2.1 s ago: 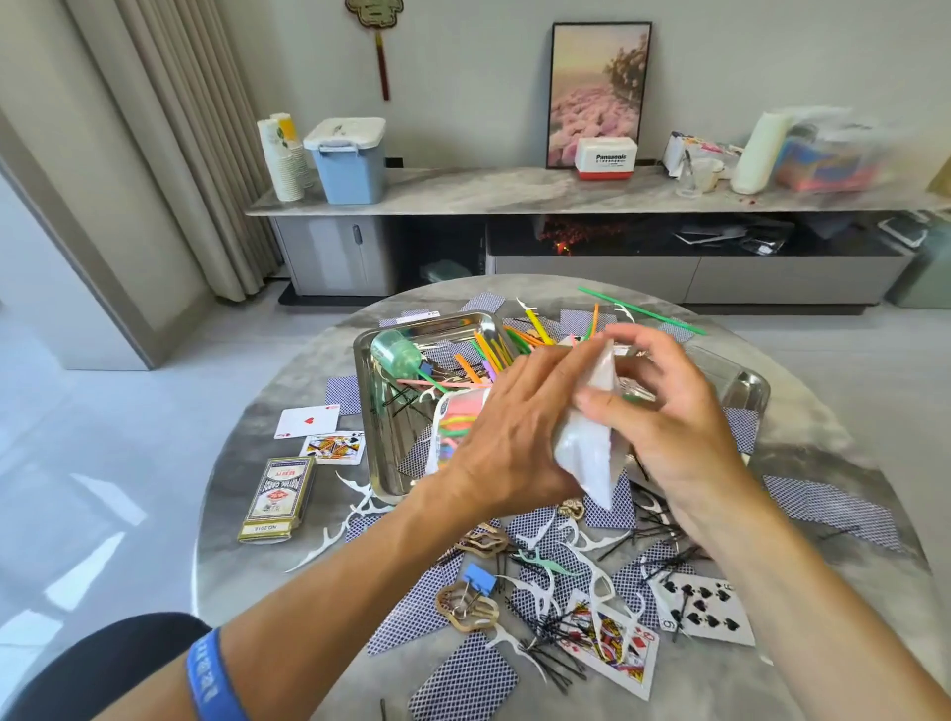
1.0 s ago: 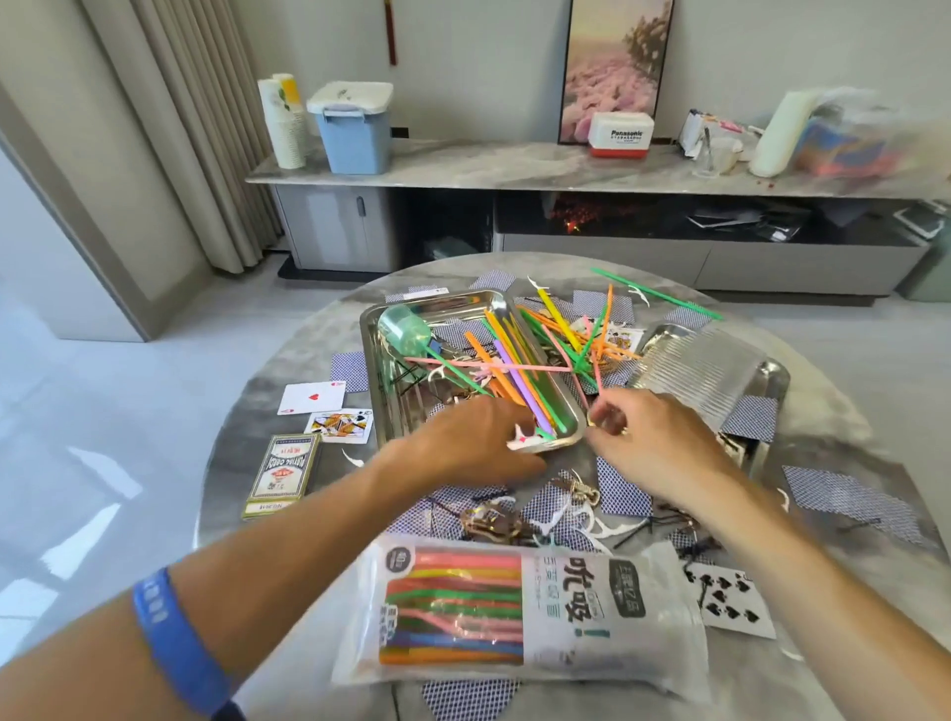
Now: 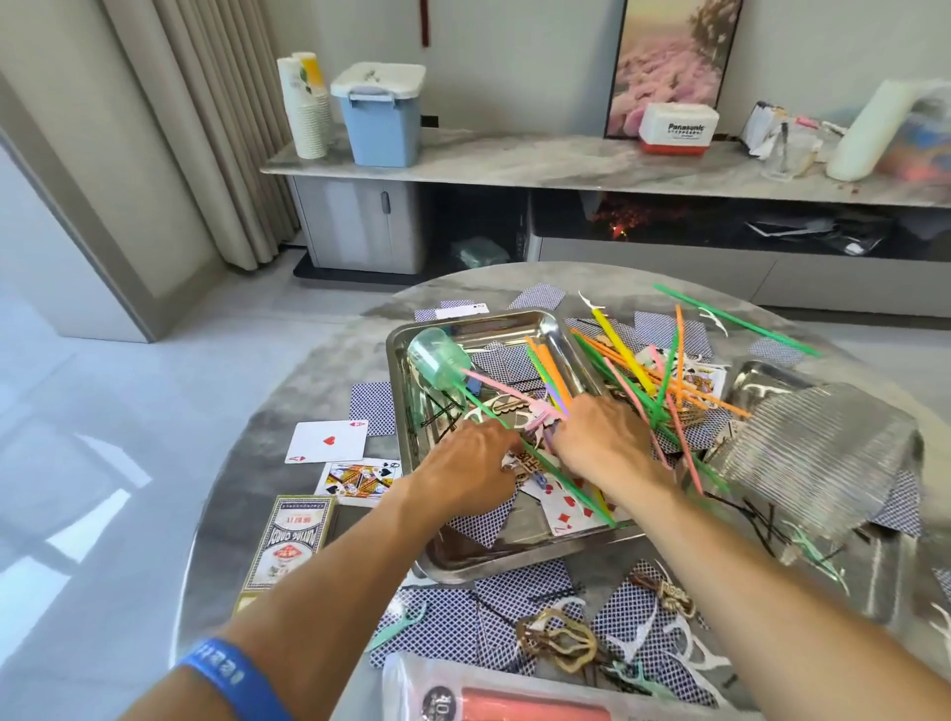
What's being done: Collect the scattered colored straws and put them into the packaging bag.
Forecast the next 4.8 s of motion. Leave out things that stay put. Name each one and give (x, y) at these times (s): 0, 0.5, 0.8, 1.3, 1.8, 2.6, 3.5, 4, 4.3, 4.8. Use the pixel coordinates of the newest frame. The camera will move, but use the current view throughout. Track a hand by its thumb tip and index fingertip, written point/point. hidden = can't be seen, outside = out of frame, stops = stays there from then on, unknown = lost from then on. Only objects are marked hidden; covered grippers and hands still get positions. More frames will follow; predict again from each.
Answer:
white plastic straw packaging bag: (550, 696) (550, 696) (550, 696) (550, 696) (550, 696) (550, 696) (550, 696) (550, 696) (522, 669) (550, 372)
bunch of colored straws with a purple one: (562, 404) (574, 414) (567, 414) (565, 444) (662, 450) (639, 434) (687, 454) outside hidden hidden
left hand: (510, 467)/(520, 440) (507, 471)/(521, 445) (507, 471)/(522, 445) (515, 470)/(525, 444) (524, 456)/(533, 432) (651, 420)/(618, 417) (536, 410)/(550, 375) outside/(765, 672) outside/(797, 648) (778, 524)/(722, 318)
right hand: (568, 422)/(579, 426) (584, 429)/(590, 435) (560, 424)/(584, 435) (557, 450)/(570, 457) (584, 444)/(581, 431) (540, 427)/(539, 413) (581, 371)/(591, 396) outside outside outside

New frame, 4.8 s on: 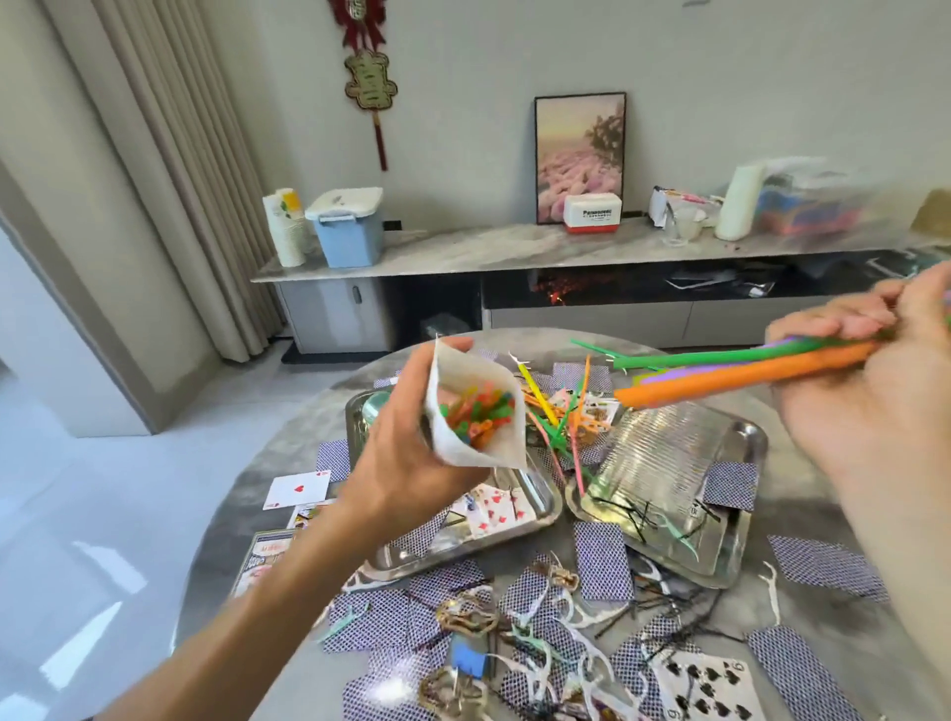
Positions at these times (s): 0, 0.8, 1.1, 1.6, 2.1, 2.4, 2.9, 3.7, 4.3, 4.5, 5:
white plastic straw packaging bag: (473, 416) (489, 455) (495, 457) (503, 459) (493, 460) (483, 443) (481, 451) (487, 457) (473, 437) (473, 428) (484, 418)
bunch of colored straws with a purple one: (802, 360) (698, 321) (671, 315) (646, 326) (614, 360) (607, 360) (543, 421) (509, 427) (489, 428) hidden hidden
left hand: (509, 466)/(472, 359) (518, 495)/(483, 383) (525, 493)/(488, 379) (536, 485)/(497, 391) (529, 478)/(499, 395) (513, 456)/(489, 386) (515, 475)/(482, 385) (525, 488)/(490, 388) (520, 467)/(471, 373) (512, 458)/(463, 369) (508, 493)/(467, 368)
right hand: (931, 262)/(876, 298) (685, 229)/(697, 225) (635, 239)/(648, 230) (582, 282)/(581, 272) (537, 342)/(522, 319) (540, 338)/(533, 309) (461, 430)/(469, 363) (490, 399)/(471, 350) (500, 423)/(488, 365) (488, 447)/(494, 386) (596, 379)/(583, 365)

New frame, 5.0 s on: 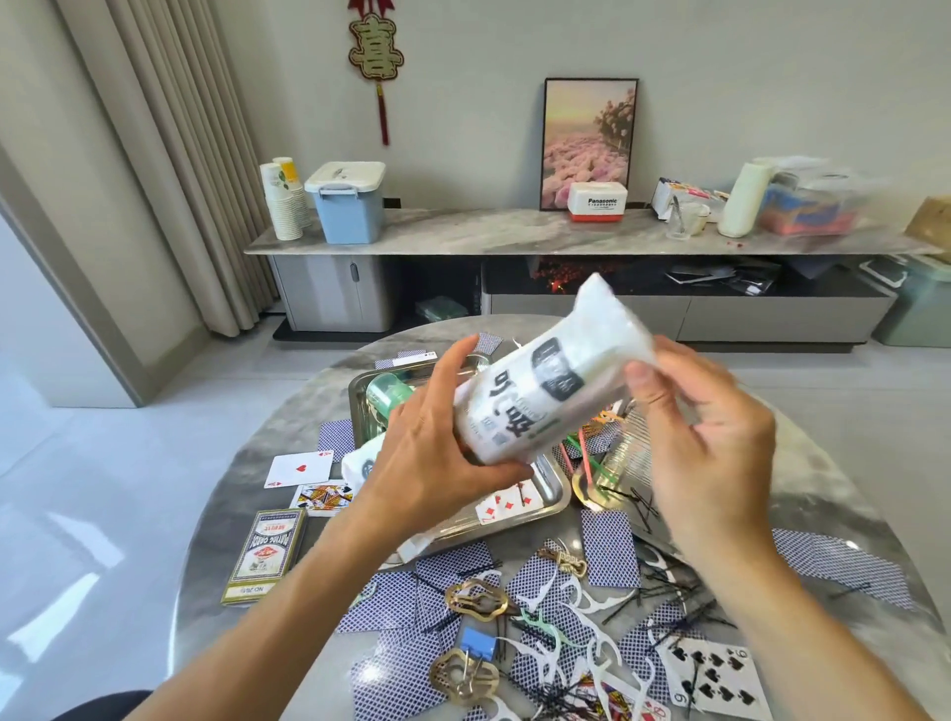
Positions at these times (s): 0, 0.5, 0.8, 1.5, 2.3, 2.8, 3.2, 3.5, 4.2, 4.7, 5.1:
white plastic straw packaging bag: (513, 404) (566, 667) (563, 687) (553, 664) (553, 664) (553, 664) hidden hidden hidden hidden hidden
bunch of orange, pink, green and yellow straws: hidden (548, 402) (548, 402) (548, 402) (548, 402) (548, 402) (548, 402) (548, 402) (535, 406) (559, 429) (573, 414)
clear ribbed plastic box: (688, 442) (688, 442) (688, 442) (674, 433) (495, 476) (398, 472) (430, 468) stops
thin orange straw: hidden hidden hidden hidden (471, 394) (471, 394) (471, 394) (471, 394) (471, 394) (471, 394) (542, 426)
thin green straw: hidden hidden hidden hidden (504, 337) (504, 337) (491, 294) hidden hidden hidden hidden
left hand: (535, 480)/(495, 353) outside/(572, 600) (572, 675)/(571, 581) (642, 439)/(619, 415) (413, 433)/(417, 453) (367, 398)/(345, 420) (459, 329)/(456, 314) (477, 328)/(474, 319) (482, 336)/(485, 337) (527, 402)/(521, 397) (522, 423)/(534, 414)
right hand: (638, 369)/(623, 354) (671, 467)/(713, 446) (666, 465)/(694, 488) (674, 485)/(674, 461) (571, 503)/(564, 483) (582, 450)/(572, 441) (529, 349)/(523, 335) (513, 368)/(494, 361) (529, 372)/(508, 376) (564, 411)/(539, 413) (603, 390)/(597, 397)

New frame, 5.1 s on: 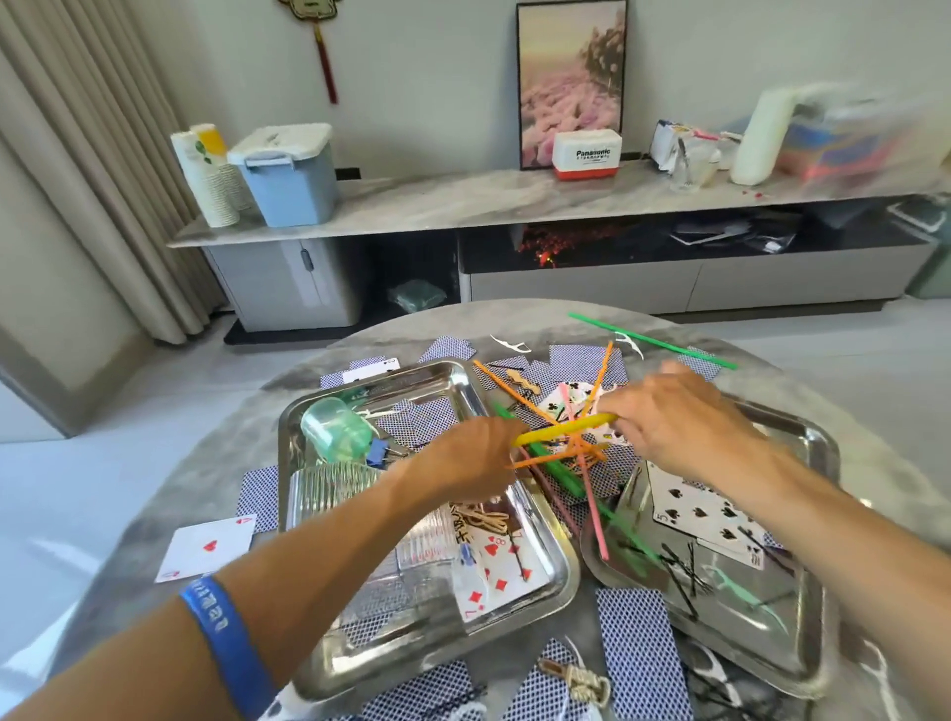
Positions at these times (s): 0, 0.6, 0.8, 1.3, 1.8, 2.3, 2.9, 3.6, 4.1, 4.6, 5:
bunch of orange, pink, green and yellow straws: (576, 446) (577, 424) (586, 424) (574, 449) (551, 464) (552, 458) (575, 461) (604, 454) (562, 499) (603, 475) (555, 477)
thin orange straw: (535, 461) (479, 371) (455, 333) (443, 368) (444, 397) (441, 407) (446, 415) (520, 506) (490, 519) (486, 503) hidden
left hand: (507, 460)/(522, 445) (477, 358)/(496, 347) (449, 342)/(467, 322) (438, 365)/(454, 341) (437, 389)/(453, 368) (435, 402)/(452, 380) (445, 407)/(461, 387) (517, 464)/(530, 458) (480, 475)/(496, 467) (513, 455)/(513, 455) (625, 471)/(607, 488)
right hand: (617, 410)/(609, 420) (577, 407)/(582, 421) (598, 396)/(609, 412) (583, 443)/(592, 463) (559, 477)/(561, 458) (571, 469)/(572, 447) (575, 476)/(597, 498) (585, 465)/(598, 486) (554, 520)/(573, 526) (579, 484)/(590, 501) (531, 541)/(530, 521)

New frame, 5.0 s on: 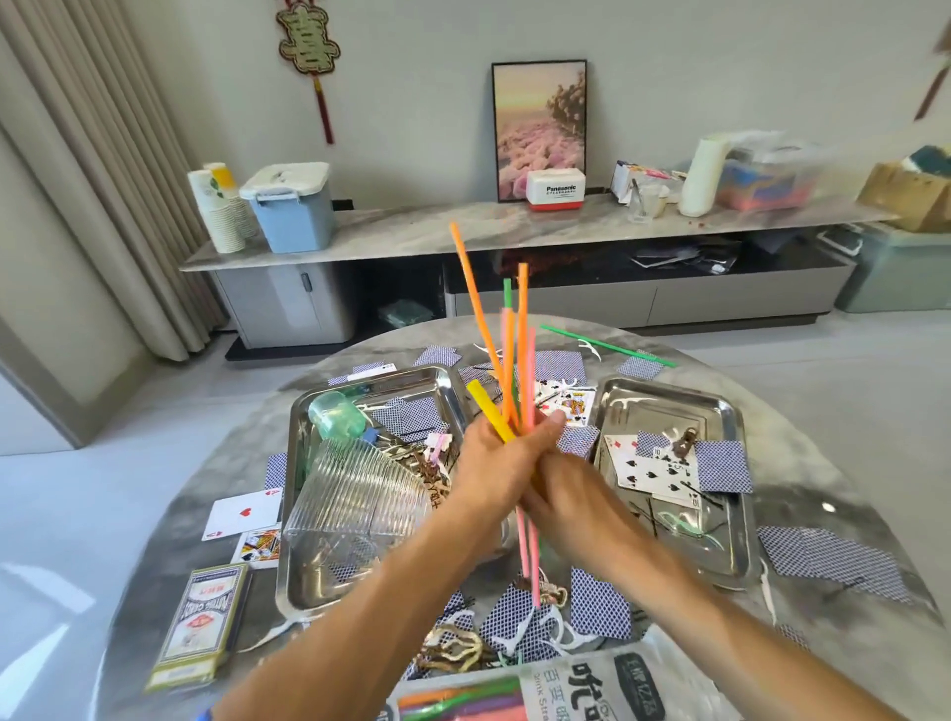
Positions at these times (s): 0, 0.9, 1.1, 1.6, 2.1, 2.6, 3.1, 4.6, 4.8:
bunch of orange, pink, green and yellow straws: (517, 416) (541, 442) (556, 397) (755, 320) (622, 440) (630, 327) (641, 356) (789, 431) (769, 431)
long green straw: (609, 346) (609, 346) (609, 346) (609, 346) (609, 346) (609, 346) (610, 350) (822, 362) (788, 381)
left hand: (565, 415)/(555, 430) (564, 460)/(571, 479) (576, 439)/(580, 461) (543, 439)/(547, 430) (528, 327)/(550, 335) (561, 383)/(548, 355) (572, 402)/(560, 374) (579, 502)/(587, 515) (587, 527)/(599, 529)
right hand: (503, 466)/(503, 457) (517, 475)/(521, 428) (527, 390)/(517, 406) (753, 242)/(739, 265) (566, 413)/(567, 414) (627, 338)/(625, 338) (628, 359)/(629, 350) (741, 354)/(747, 398) (722, 376)/(730, 408)

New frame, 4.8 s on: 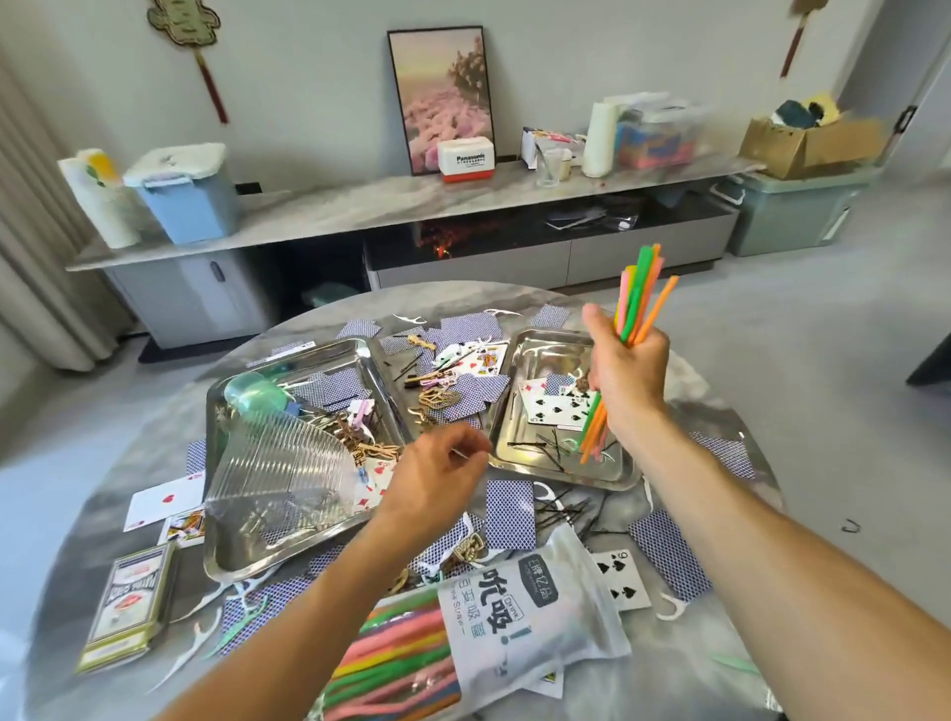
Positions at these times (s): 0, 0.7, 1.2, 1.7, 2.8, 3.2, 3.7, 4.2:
white plastic straw packaging bag: (461, 636) (438, 667) (432, 436) (441, 462) (426, 457) (426, 434) (383, 427) (385, 409)
bunch of orange, pink, green and yellow straws: (624, 349) (651, 340) (669, 231) (592, 218) (486, 336) (437, 380) (401, 389) hidden
left hand: (485, 454)/(493, 454) (589, 605)/(550, 488) (484, 501)/(392, 348) (485, 516)/(392, 371) (469, 480)/(387, 356) (468, 469)/(376, 337) (452, 441)/(357, 345) (437, 368)/(365, 290)
right hand: (585, 307)/(594, 334) (624, 286)/(619, 308) (785, 59)/(737, 125) (591, 47)/(498, 209) (340, 403)/(324, 331) (361, 333)/(338, 276) (341, 364)/(372, 338) (359, 365)/(371, 354)

